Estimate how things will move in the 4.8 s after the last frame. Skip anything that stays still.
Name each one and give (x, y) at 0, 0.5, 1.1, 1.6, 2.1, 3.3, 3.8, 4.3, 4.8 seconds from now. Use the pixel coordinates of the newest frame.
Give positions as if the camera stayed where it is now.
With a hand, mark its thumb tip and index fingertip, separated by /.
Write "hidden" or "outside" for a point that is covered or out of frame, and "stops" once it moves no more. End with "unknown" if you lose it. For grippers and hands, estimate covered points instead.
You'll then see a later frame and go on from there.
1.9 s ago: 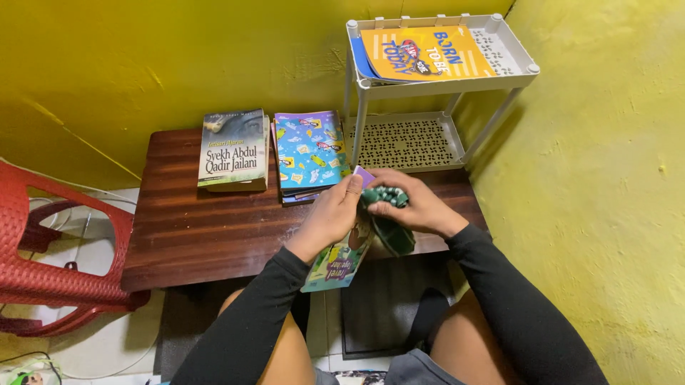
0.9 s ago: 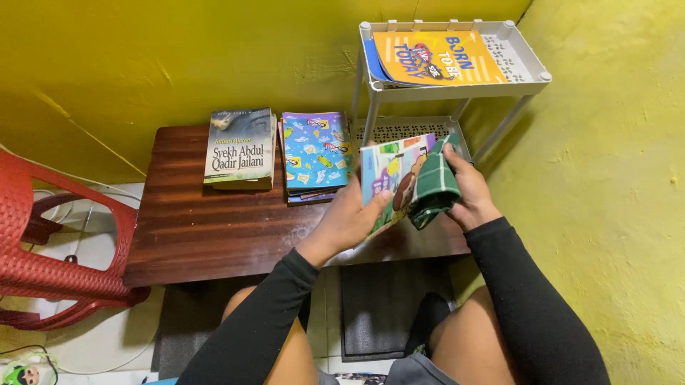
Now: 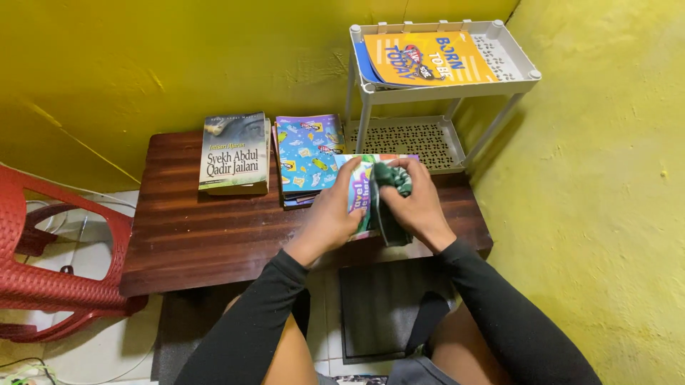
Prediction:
green checkered cloth: (391, 199) (399, 187) (400, 182) (378, 191) (388, 203) (391, 203) (386, 203) (381, 205) (390, 204)
left hand: (364, 215)/(361, 158) (359, 211)/(358, 156) (359, 212)/(360, 156) (356, 212)/(364, 162) (353, 216)/(362, 163) stops
right hand: (383, 189)/(390, 164) (399, 162)/(407, 152) (405, 182)/(396, 148) (384, 194)/(372, 159) (380, 195)/(376, 164) (384, 192)/(379, 163) (378, 194)/(373, 164) (376, 197)/(370, 167) (381, 196)/(377, 166)

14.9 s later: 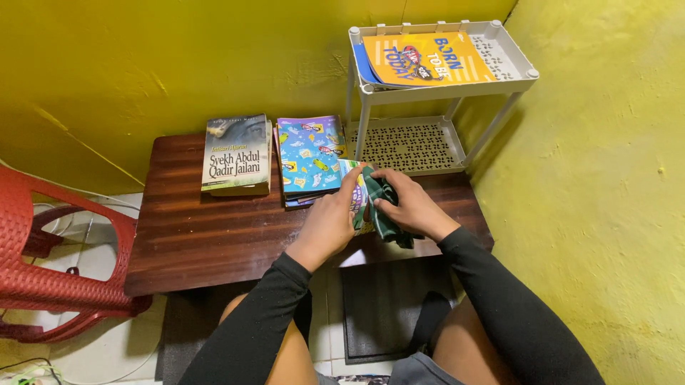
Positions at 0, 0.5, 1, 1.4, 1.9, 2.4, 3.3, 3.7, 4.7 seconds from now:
left hand: (351, 216)/(361, 168) (352, 217)/(362, 167) (352, 217)/(362, 168) (352, 217)/(360, 168) (352, 217)/(362, 167) (352, 218)/(361, 167) (352, 217)/(360, 169) (351, 218)/(360, 169) (348, 216)/(322, 152)

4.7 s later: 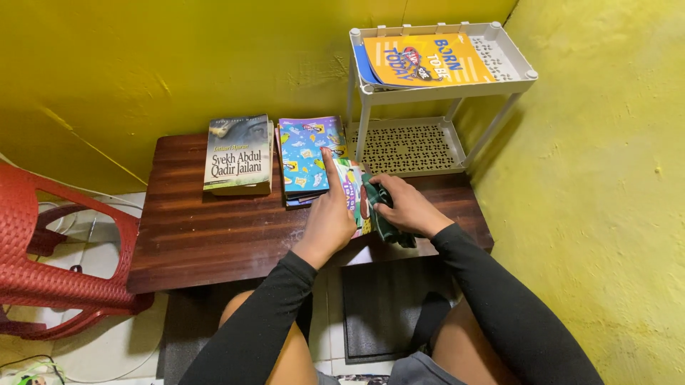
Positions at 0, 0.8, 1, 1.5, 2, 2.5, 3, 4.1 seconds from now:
colorful cartoon-cover notebook: (359, 199) (358, 195) (360, 196) (378, 195) (370, 197) (358, 204) (361, 209) (367, 200)
green checkered cloth: (383, 211) (378, 203) (379, 202) (393, 194) (391, 198) (375, 210) (374, 200) (384, 207)
left hand: (349, 215)/(323, 152) (367, 190)/(333, 140) (369, 173)/(362, 160) (377, 156)/(380, 154) (379, 156)/(381, 154) (358, 157)/(367, 165) (369, 162)/(362, 164) (381, 170)/(371, 162)
right hand: (376, 206)/(370, 180) (367, 201)/(368, 157) (369, 191)/(371, 157) (382, 177)/(394, 158) (383, 192)/(406, 170) (360, 195)/(362, 181) (364, 203)/(372, 164) (365, 205)/(373, 172)

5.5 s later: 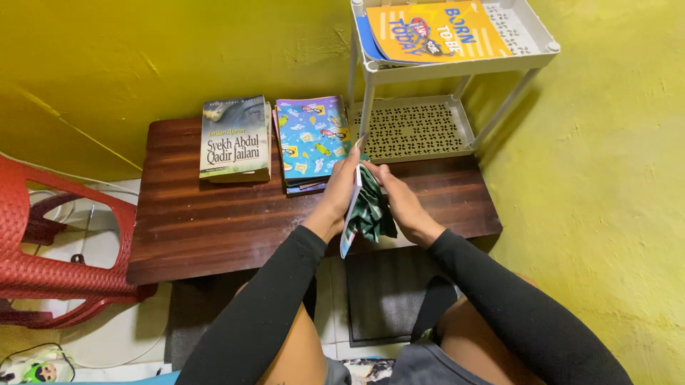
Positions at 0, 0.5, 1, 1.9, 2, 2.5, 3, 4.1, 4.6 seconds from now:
colorful cartoon-cover notebook: (353, 205) (362, 184) (383, 181) (356, 182) (352, 182) (355, 190) (355, 195) (368, 197) (367, 200)
green checkered cloth: (371, 205) (373, 187) (394, 193) (372, 189) (366, 186) (369, 177) (377, 171) (410, 175) (394, 175)
left hand: (362, 146)/(360, 158) (358, 138)/(381, 145) (390, 148)/(373, 134) (357, 134)/(367, 134) (341, 138)/(352, 139) (363, 140)/(357, 138) (348, 137)/(354, 143) (368, 140)/(367, 147) (374, 147)/(375, 145)
right hand: (381, 165)/(363, 163) (370, 168)/(377, 147) (390, 149)/(387, 136) (355, 178)/(368, 153) (353, 183)/(366, 151) (363, 186)/(370, 148) (384, 143)/(375, 148) (410, 169)/(406, 167) (382, 167)/(418, 140)

